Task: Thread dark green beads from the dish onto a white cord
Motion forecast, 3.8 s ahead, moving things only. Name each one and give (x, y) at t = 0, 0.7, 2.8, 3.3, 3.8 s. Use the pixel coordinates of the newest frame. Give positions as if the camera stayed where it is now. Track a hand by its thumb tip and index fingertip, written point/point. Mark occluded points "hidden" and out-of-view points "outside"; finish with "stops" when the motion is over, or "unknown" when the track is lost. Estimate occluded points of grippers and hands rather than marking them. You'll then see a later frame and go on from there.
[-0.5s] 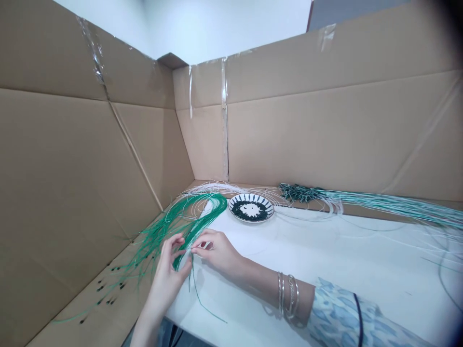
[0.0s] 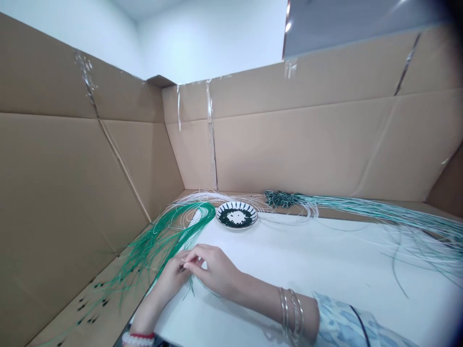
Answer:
green cord: (192, 284) hidden hidden (304, 320) (290, 344)

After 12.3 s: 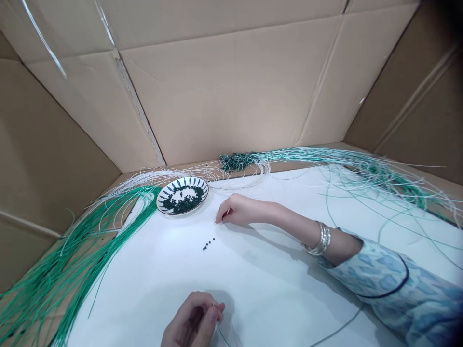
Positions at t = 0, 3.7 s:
right hand: (216, 225)/(215, 224) (178, 214)/(176, 209)

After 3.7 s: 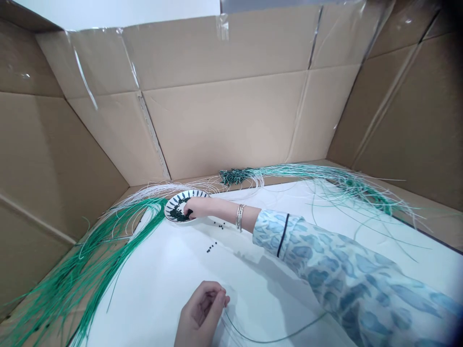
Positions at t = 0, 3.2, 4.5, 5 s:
green cord: (279, 338) hidden hidden outside
white cord: (230, 334) hidden hidden outside
right hand: (185, 221)/(183, 217) (248, 271)/(239, 259) unknown

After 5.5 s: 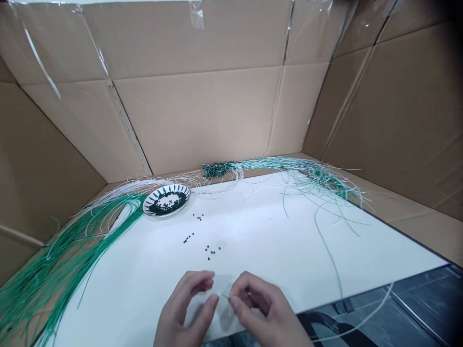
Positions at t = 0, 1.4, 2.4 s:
green cord: (339, 280) (364, 266) (354, 268)
white cord: (362, 321) (419, 309) (391, 305)
few dark green beads: (208, 250) (211, 248) (216, 271)
left hand: (211, 286)/(213, 280) (208, 246)/(217, 248) (218, 264)/(217, 268)
right hand: (224, 298)/(234, 307) (251, 277)/(253, 287) (237, 272)/(233, 281)

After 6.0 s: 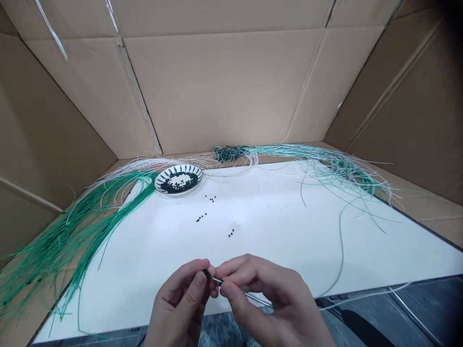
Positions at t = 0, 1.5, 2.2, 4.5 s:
green cord: (339, 275) (343, 277) (350, 277) (350, 279)
white cord: (358, 297) (366, 299) (369, 309) (372, 304)
few dark green beads: (212, 278) (219, 281) (218, 278) (250, 289)
left hand: (214, 269)/(204, 264) (225, 276)/(217, 279) (226, 273)/(213, 274) unknown
right hand: (224, 285)/(221, 302) (220, 286)/(215, 300) (222, 285)/(217, 290) (233, 291)/(236, 295)

